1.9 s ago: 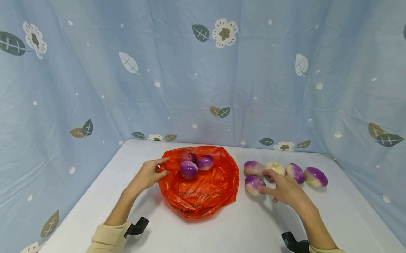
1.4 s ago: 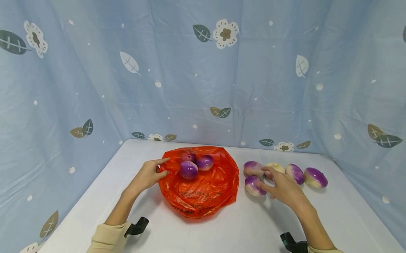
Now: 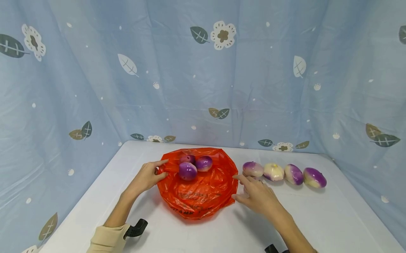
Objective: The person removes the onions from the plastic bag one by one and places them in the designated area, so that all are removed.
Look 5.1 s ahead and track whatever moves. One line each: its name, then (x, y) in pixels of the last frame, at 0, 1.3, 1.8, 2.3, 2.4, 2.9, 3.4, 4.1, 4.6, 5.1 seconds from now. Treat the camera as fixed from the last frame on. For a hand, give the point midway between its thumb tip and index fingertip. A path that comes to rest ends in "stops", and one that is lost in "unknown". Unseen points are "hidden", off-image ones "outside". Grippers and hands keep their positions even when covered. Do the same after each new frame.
purple and white onion: (188, 171) (188, 171) (188, 171) (187, 170) (188, 170) (187, 173) (188, 176) (192, 180) (203, 180) (213, 180)
right hand: (233, 189) (203, 184) (193, 177) (188, 170) (187, 169) (185, 174) (185, 175) (188, 181) (200, 182) (212, 182)

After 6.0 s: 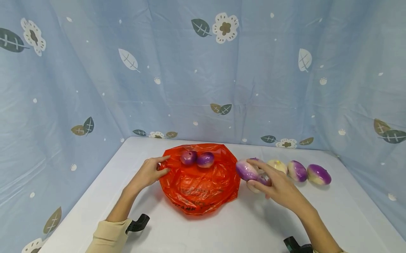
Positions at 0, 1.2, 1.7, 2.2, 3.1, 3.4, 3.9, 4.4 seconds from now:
purple and white onion: (247, 171) (280, 183) (280, 185) stops
right hand: (249, 175) (279, 185) (280, 189) (280, 189) (283, 188) (287, 186) (288, 183) (287, 179)

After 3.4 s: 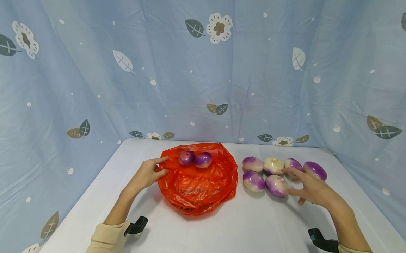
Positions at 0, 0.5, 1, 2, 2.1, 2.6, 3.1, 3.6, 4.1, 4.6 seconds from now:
right hand: (283, 184) (285, 181) (284, 177) (278, 175) (277, 175) (264, 175) (245, 173) (228, 175) (214, 175) (207, 165)

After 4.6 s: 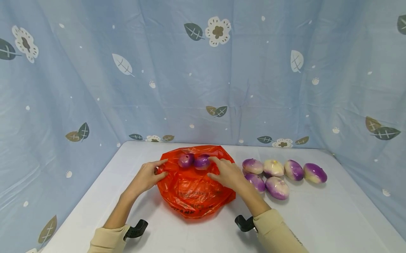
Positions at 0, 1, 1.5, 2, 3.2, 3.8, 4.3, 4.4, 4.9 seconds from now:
deep purple onion: (202, 162) (203, 165) (202, 167) (200, 172) (207, 175) (217, 175) (230, 174) (234, 174) (254, 170)
right hand: (207, 168) (199, 164) (198, 166) (195, 172) (204, 176) (215, 176) (229, 176) (233, 176) (255, 173)

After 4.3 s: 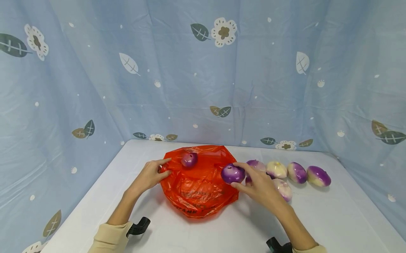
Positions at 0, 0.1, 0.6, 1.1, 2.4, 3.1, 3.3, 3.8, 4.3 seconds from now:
deep purple onion: (233, 174) (236, 174) (257, 171) (277, 168) (303, 183) (305, 189) stops
right hand: (232, 176) (236, 176) (258, 174) (279, 170) (307, 185) (308, 191) (307, 192) (307, 193) (310, 192)

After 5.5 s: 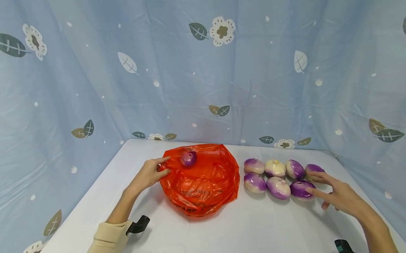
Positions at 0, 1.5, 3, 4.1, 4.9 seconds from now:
right hand: (309, 183) (270, 178) (199, 178) (187, 163) (185, 162)

